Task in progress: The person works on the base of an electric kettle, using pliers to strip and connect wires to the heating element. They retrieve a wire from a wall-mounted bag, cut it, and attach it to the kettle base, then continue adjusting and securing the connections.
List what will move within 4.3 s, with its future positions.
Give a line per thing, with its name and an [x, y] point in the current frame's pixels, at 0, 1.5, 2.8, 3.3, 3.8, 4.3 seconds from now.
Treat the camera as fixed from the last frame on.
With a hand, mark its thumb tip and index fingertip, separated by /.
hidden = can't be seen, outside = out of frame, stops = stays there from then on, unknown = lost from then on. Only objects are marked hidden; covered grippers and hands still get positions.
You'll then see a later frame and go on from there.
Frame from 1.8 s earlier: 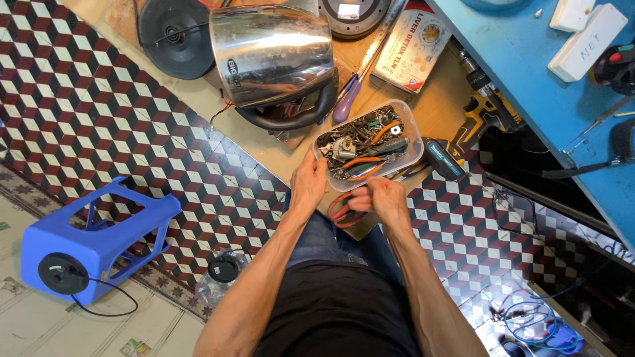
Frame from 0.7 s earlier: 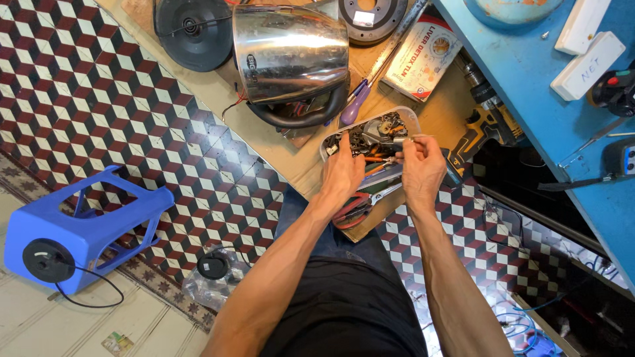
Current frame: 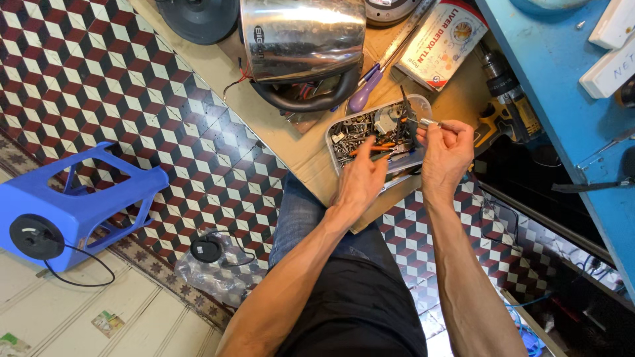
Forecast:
clear plastic tub of screws and tools: [381, 139] [378, 131] [384, 136] [386, 134] [382, 135] [385, 114]
dark metal socket wrench: [413, 121] [427, 111] stops
tiny metal screw: hidden hidden hidden hidden [378, 122] [392, 134]
left hand: [385, 164]/[369, 137] [334, 148]/[313, 121] [332, 143]/[329, 113] [333, 143]/[328, 114] [330, 143]/[323, 114] [388, 146]/[385, 121]
right hand: [435, 124]/[441, 123] [403, 134]/[399, 117] [379, 126]/[378, 126] [370, 119]/[370, 119] [383, 123]/[380, 123] [404, 137]/[390, 141]

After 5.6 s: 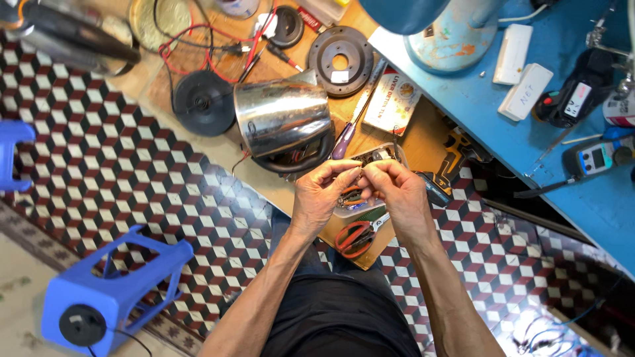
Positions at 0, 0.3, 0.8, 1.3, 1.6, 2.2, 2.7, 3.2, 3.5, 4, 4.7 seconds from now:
stainless steel kettle with open base: [284, 121] [284, 121] [284, 121] [284, 121] [284, 121] [284, 121] [284, 121] [284, 121] [303, 116] [312, 114] [315, 120]
tiny metal screw: [362, 167] [349, 140] [324, 111] [331, 117] [332, 124] [332, 140] [309, 148] hidden hidden hidden hidden
left hand: [353, 174]/[357, 165] [338, 147]/[347, 141] [307, 111]/[323, 111] [314, 116]/[330, 105] [323, 117]/[327, 120] [325, 132]/[330, 141] [299, 141]/[305, 140] [254, 88]/[261, 92] [232, 64]/[235, 69] [243, 70]/[249, 75] [258, 47]/[263, 47]
right hand: [373, 168]/[363, 174] [353, 151]/[353, 145] [331, 120]/[334, 114] [341, 132]/[339, 122] [336, 134]/[337, 130] [331, 144]/[334, 145] [312, 156]/[305, 153] [338, 165]/[353, 160] [250, 151]/[299, 134] [261, 133]/[310, 125] [315, 122]/[303, 136]

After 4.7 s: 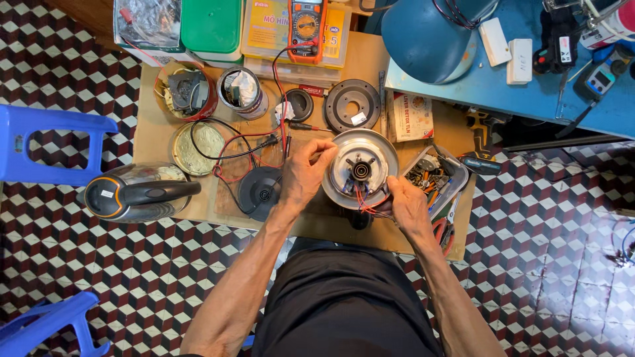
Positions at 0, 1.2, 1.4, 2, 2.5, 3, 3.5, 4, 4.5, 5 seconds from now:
stainless steel kettle with open base: [360, 170] [361, 142] [361, 144] [368, 143] [363, 142] [353, 150] [330, 179] [329, 162] [327, 172] [330, 187]
left hand: [334, 150]/[332, 146] [336, 135]/[334, 136] [335, 138]/[334, 137] [351, 160]/[347, 155] [349, 155]/[346, 151] [337, 161]/[333, 158] [313, 152]/[311, 150] [306, 145]/[307, 145] [309, 154]/[308, 153] [327, 163]/[325, 157]
right hand: [393, 176]/[384, 191] [394, 147]/[387, 165] [393, 150]/[385, 166] [396, 151]/[389, 165] [394, 142]/[393, 159] [384, 137]/[385, 145] [333, 143]/[331, 145] [359, 176]/[362, 163] [347, 182]/[353, 167] [351, 192]/[355, 184]

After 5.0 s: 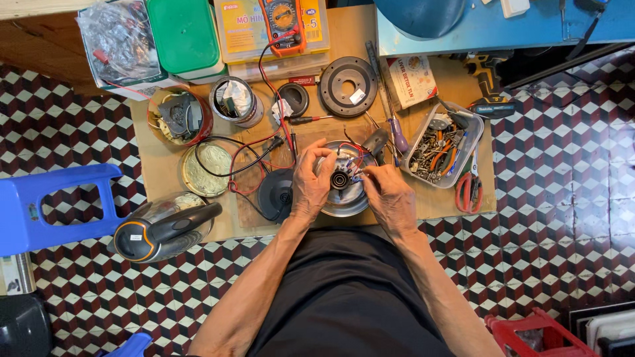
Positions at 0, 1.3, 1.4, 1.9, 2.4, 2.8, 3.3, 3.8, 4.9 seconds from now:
stainless steel kettle with open base: [342, 179] [340, 185] [340, 185] [340, 185] [341, 176] [351, 170] [351, 169] [353, 166] [357, 167]
tiny metal screw: hidden [341, 160] [336, 160] [337, 157] [373, 167] [368, 167] [364, 163] [368, 162] hidden
left hand: [332, 157]/[328, 152] [334, 161]/[332, 157] [332, 159]/[333, 156] [330, 158]/[336, 156] [346, 188]/[338, 147] [357, 181]/[348, 141] [357, 178]/[349, 138] [360, 177]/[352, 137] [365, 177]/[353, 132]
right hand: [363, 179]/[365, 170] [343, 166]/[344, 159] [340, 167]/[342, 155] [339, 162]/[342, 155] [373, 169]/[373, 165] [367, 173]/[370, 166] [365, 169]/[368, 161] [369, 170]/[370, 161] [373, 171]/[376, 161]

